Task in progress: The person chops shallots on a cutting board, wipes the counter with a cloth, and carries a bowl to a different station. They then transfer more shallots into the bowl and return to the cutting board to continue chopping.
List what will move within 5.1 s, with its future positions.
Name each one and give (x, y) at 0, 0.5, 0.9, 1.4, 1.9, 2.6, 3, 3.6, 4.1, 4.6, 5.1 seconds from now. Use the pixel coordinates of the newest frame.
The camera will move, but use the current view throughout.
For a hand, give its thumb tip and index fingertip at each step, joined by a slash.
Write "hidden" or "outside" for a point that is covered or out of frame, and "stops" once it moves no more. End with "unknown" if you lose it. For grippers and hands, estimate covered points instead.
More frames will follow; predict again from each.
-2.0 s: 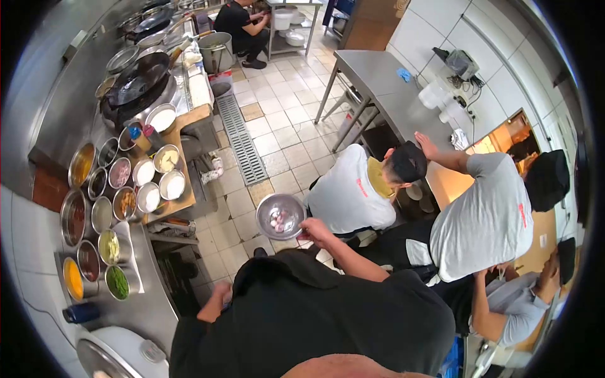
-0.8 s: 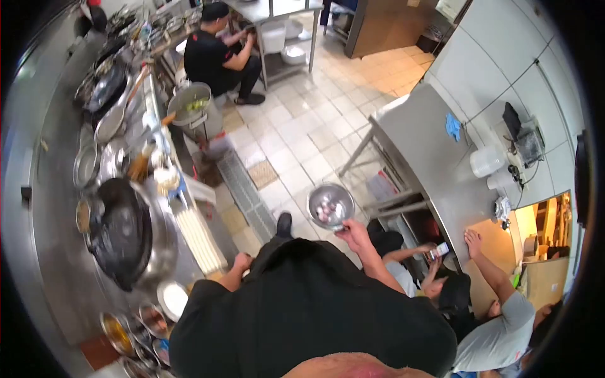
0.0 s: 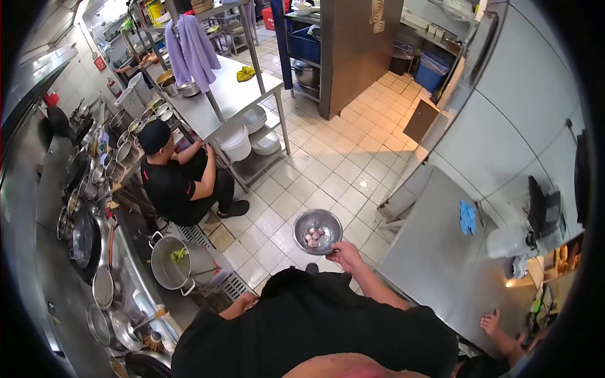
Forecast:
small steel bowl: (317, 232) (320, 148) (332, 110) (317, 67) (300, 49) (248, 37) (227, 40) (201, 38) (185, 44) (180, 48) (179, 48)
left hand: (259, 297)/(255, 302) (261, 219)/(258, 223) (289, 120)/(289, 124) (303, 65)/(305, 69) (293, 49)/(291, 51) (245, 40)/(245, 41) (226, 42)/(226, 42) (201, 40)/(201, 41) (186, 45)/(187, 46) (180, 47)/(178, 48) (179, 52)/(179, 52)
right hand: (333, 246)/(332, 245) (331, 158)/(330, 160) (340, 116)/(339, 118) (328, 69)/(327, 71) (310, 50)/(309, 52) (263, 35)/(262, 37) (263, 39)/(263, 40) (263, 47)/(264, 47) (223, 33)/(223, 35) (203, 37)/(205, 39) (182, 43)/(181, 43)

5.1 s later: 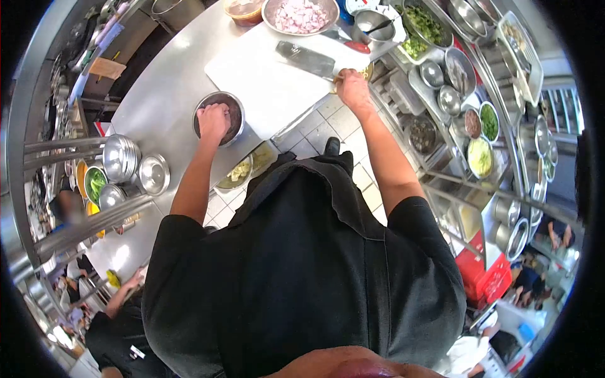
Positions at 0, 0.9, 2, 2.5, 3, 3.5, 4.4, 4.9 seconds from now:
cleaver with wooden handle: (314, 63) (358, 79) (349, 73) (348, 74) (354, 72) stops
left hand: (225, 113)/(226, 109) (326, 67)/(324, 61) (325, 67)/(326, 64) (325, 67)/(325, 65) (330, 63)/(330, 60) stops
right hand: (340, 82)/(341, 77) (374, 102)/(376, 103) (367, 96)/(371, 98) (367, 97)/(371, 100) (372, 95)/(375, 96) stops

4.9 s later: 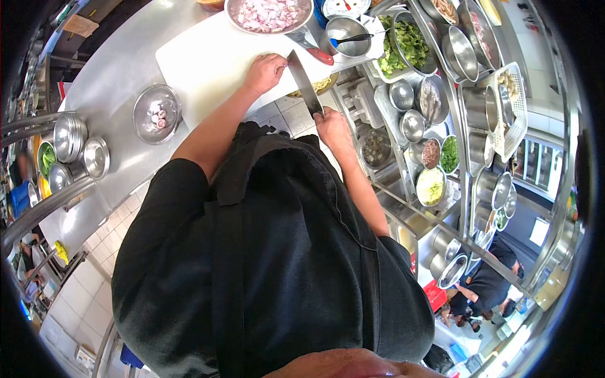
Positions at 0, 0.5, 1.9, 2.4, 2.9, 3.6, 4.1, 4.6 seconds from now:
peeled shallot piece: hidden hidden hidden hidden (159, 107) (279, 68) stops
left hand: (283, 67)/(283, 64) (285, 66)/(284, 65) (282, 66)/(284, 63) (164, 99)/(164, 97) (162, 106)/(159, 102) (282, 71)/(277, 62) (278, 70)/(280, 67) (278, 70)/(279, 67)

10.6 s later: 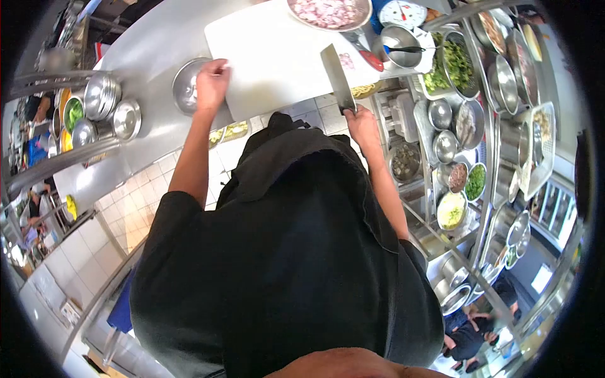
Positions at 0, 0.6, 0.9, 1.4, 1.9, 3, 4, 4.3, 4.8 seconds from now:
peeled shallot piece: (226, 65) (324, 67) (329, 65) stops
left hand: (231, 69)/(229, 63) (328, 69)/(326, 62) (327, 67)/(327, 66) (327, 66)/(327, 65) stops

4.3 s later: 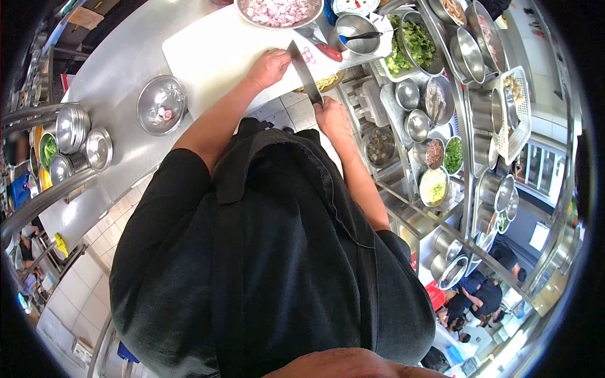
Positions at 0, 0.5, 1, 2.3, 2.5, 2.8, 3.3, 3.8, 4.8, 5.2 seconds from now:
peeled shallot piece: hidden hidden hidden (162, 109) (162, 103) (234, 67) (283, 67) (287, 65) (284, 67) (290, 63)
left hand: (288, 62)/(288, 62) (287, 61)/(287, 61) (286, 61)/(288, 60) (163, 108)/(162, 103) (164, 102)/(161, 98) (236, 71)/(236, 62) (281, 70)/(282, 66) (283, 69)/(283, 68) (284, 69)/(284, 67) (288, 68)/(287, 61)
right hand: (318, 105)/(324, 107) (318, 104)/(324, 107) (319, 107)/(324, 109) (308, 108)/(312, 107) (309, 107)/(313, 107) (318, 101)/(323, 100) (316, 105)/(322, 106) (318, 108)/(324, 109) (314, 107)/(320, 107) (319, 102)/(325, 102)

